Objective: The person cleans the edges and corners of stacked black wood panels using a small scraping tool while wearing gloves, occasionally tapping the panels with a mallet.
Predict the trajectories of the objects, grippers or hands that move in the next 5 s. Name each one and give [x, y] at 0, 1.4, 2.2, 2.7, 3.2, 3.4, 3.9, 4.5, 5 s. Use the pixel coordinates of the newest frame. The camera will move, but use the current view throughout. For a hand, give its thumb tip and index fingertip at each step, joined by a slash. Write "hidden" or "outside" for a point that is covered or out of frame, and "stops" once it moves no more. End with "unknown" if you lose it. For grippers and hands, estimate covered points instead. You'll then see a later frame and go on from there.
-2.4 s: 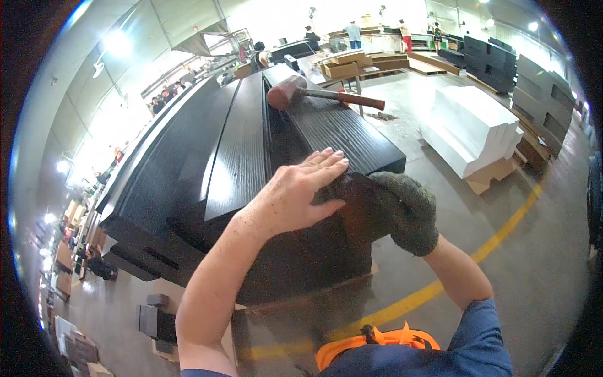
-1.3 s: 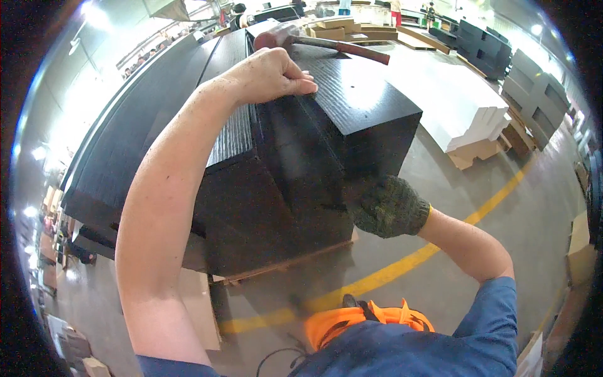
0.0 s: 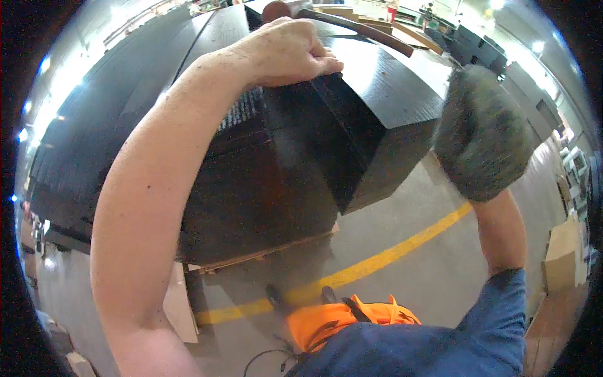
small flat dark metal scraper blade: hidden [370, 182] hidden hidden [385, 43] [386, 53] [384, 56] [408, 48] [431, 34]
left hand: [336, 72]/[322, 64] [340, 68]/[329, 61] [350, 68]/[334, 60] [346, 71]/[336, 64] [361, 79]/[341, 65] [405, 157]/[390, 101] [389, 159]/[390, 110] [390, 160]/[389, 115] [358, 86]/[355, 70]
right hand: [410, 159]/[397, 160] [417, 172]/[409, 142] [417, 187]/[410, 168] [397, 184]/[388, 168] [415, 74]/[416, 65] [421, 87]/[421, 73] [416, 91]/[411, 75] [433, 71]/[425, 76] [454, 64]/[440, 58]

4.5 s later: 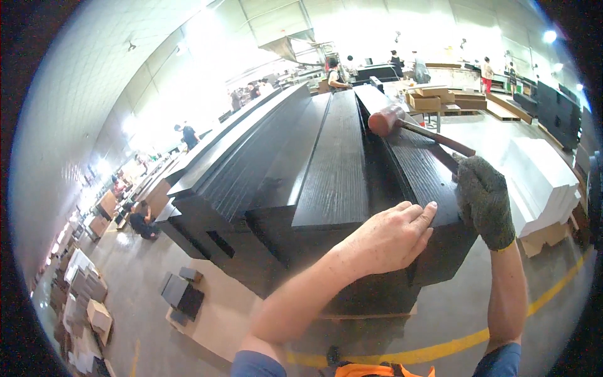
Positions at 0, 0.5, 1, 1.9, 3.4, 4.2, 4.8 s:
small flat dark metal scraper blade: [445, 158] [460, 144] [457, 216] [439, 214] [433, 219] [430, 211] [430, 216]
left hand: [428, 235]/[432, 206] [417, 187]/[418, 174] [424, 178]/[420, 161] stops
right hand: [460, 173]/[457, 177] [476, 164]/[468, 160] [453, 242]/[464, 222] [435, 236]/[445, 219] [435, 241]/[442, 218] [437, 234]/[445, 215] [437, 241]/[445, 221]

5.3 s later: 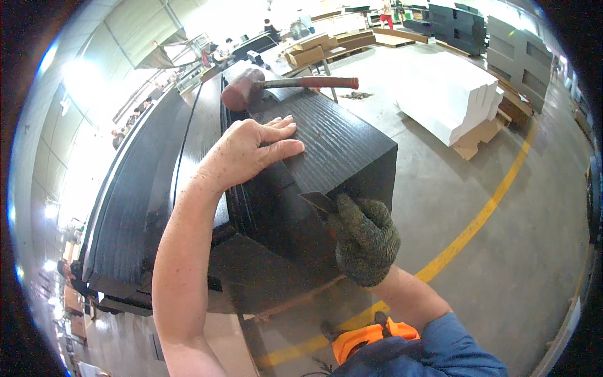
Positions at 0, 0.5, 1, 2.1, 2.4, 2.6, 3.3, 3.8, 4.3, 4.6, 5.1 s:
small flat dark metal scraper blade: [320, 203] [315, 245] [315, 238] [334, 85] [302, 111] [300, 113] hidden hidden [342, 69] [387, 39] [353, 225]
left hand: [299, 150]/[290, 128] [298, 150]/[292, 129] [300, 149]/[293, 127] [331, 155]/[304, 154] [335, 211]/[311, 175] [331, 206]/[311, 166] [360, 168]/[346, 161] [355, 177]/[336, 165] [343, 196]/[325, 166] [347, 203]/[326, 167] [325, 199]/[307, 166]
right hand: [338, 224]/[338, 199] [347, 248]/[334, 229] [352, 249]/[335, 238] [363, 105]/[347, 91] [341, 120]/[328, 109] [342, 120]/[327, 110] [367, 88]/[358, 77] [366, 70]/[364, 76] [367, 82]/[358, 74] [389, 67]/[382, 49] [381, 227]/[364, 208]

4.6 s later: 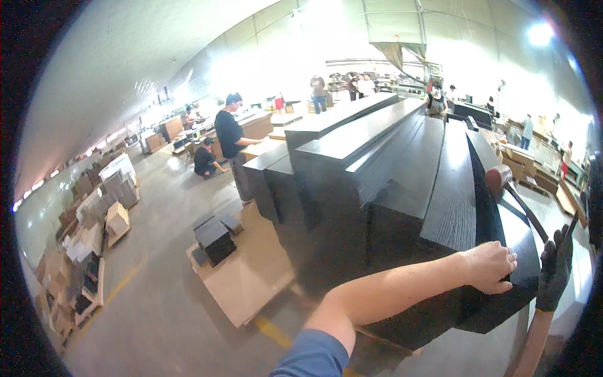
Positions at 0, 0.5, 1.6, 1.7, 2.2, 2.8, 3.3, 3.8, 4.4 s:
small flat dark metal scraper blade: [572, 226] [498, 302] [571, 219] [577, 207] [526, 225] [521, 236] [521, 236] [523, 231] [517, 278]
left hand: [505, 289]/[508, 264] [505, 278]/[506, 255] [504, 238]/[504, 231] [504, 240]/[504, 233] [505, 246]/[494, 237] [505, 279]/[507, 269] [502, 279]/[506, 268] [501, 277]/[506, 267] [499, 271]/[505, 262]
right hand: [563, 242]/[566, 228] [504, 315]/[510, 298] [515, 279]/[517, 267] [545, 251]/[548, 237] [532, 248]/[533, 241] [526, 255]/[527, 251] [527, 249]/[526, 254] [528, 248]/[525, 248] [511, 294]/[515, 287]

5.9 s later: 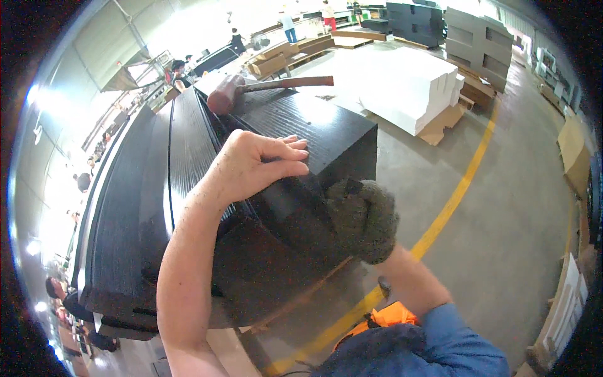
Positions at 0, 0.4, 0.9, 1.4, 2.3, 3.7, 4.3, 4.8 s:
small flat dark metal scraper blade: [352, 188] [331, 208] hidden hidden [300, 169] [324, 187] stops
left hand: [300, 171]/[303, 156] [301, 214]/[302, 156] [301, 230]/[303, 154] [321, 212]/[288, 152] [315, 208]/[301, 165] [304, 198]/[297, 190] [304, 196]/[301, 187] [302, 191]/[299, 181]
right hand: [342, 200]/[346, 187] [354, 201]/[340, 182] [338, 201]/[340, 135] [348, 129]/[348, 98] [336, 177]/[316, 157] [350, 190]/[330, 177] [348, 185]/[337, 176] [344, 183]/[335, 174]

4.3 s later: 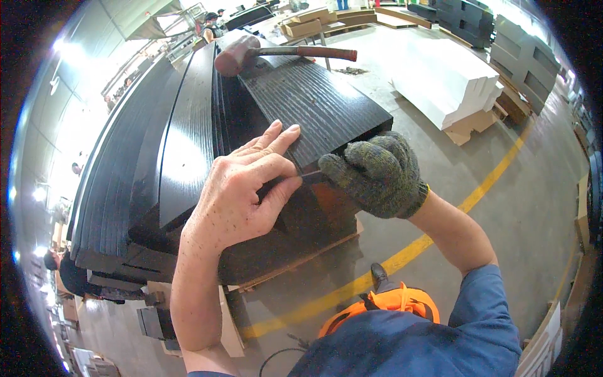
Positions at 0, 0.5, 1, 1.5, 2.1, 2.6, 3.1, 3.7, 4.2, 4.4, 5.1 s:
small flat dark metal scraper blade: [313, 176] [311, 174] [311, 174] [310, 175] [336, 157] [307, 191] [322, 174] [339, 157] [321, 159] [315, 160] [311, 161]
left hand: [287, 184]/[284, 174] [285, 179]/[282, 168] [285, 182]/[282, 169] [283, 184]/[278, 172] [273, 137]/[276, 130] [283, 126]/[289, 109] [282, 126]/[285, 111] [282, 134]/[285, 108] [276, 139]/[275, 113] [280, 134]/[280, 111] [284, 135]/[279, 115]
right hand: [343, 179]/[330, 168] [338, 176]/[327, 166] [338, 174]/[328, 164] [348, 178]/[323, 167] [347, 177]/[348, 158] [338, 210]/[324, 196] [348, 164]/[337, 149] [337, 179]/[340, 172] [317, 181]/[322, 173] [310, 182]/[319, 173] [295, 181]/[311, 169]

